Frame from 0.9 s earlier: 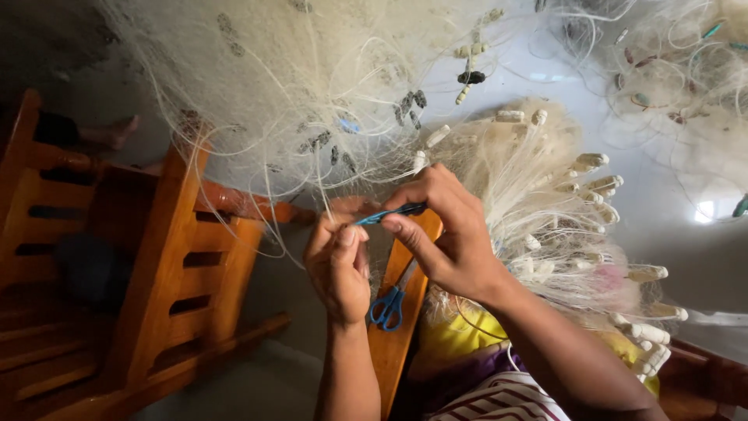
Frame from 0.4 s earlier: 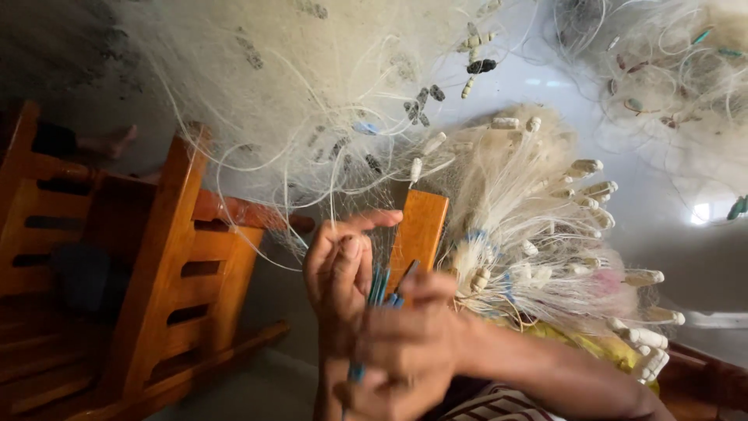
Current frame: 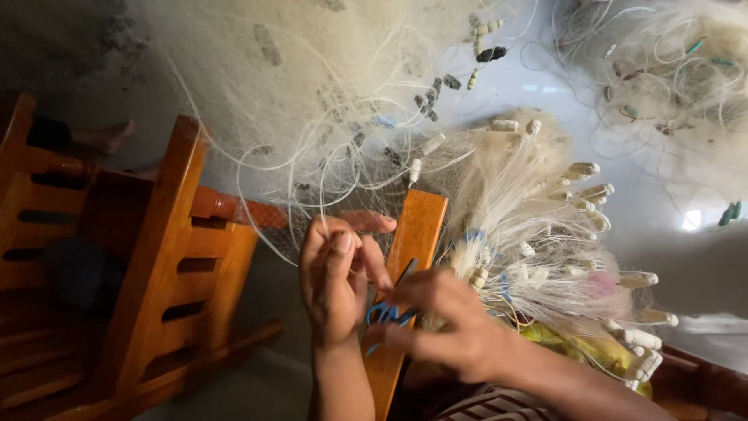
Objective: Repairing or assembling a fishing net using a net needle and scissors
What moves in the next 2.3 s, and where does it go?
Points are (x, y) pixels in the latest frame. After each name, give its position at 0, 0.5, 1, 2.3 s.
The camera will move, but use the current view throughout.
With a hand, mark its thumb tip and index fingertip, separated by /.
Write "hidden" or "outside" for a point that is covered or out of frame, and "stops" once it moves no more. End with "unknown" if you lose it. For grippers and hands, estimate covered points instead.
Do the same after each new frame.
blue net needle: (392, 327) (424, 344) (397, 342) (473, 268)
white fishing net with dark weights: (318, 111) (322, 112) (341, 105) (336, 118)
left hand: (348, 237)/(353, 250) (353, 234)/(366, 241) (366, 244)/(366, 206) (355, 252)/(358, 258)
right hand: (397, 343)/(379, 329) (412, 360)/(394, 320) (391, 340)/(369, 311) (474, 281)/(450, 278)

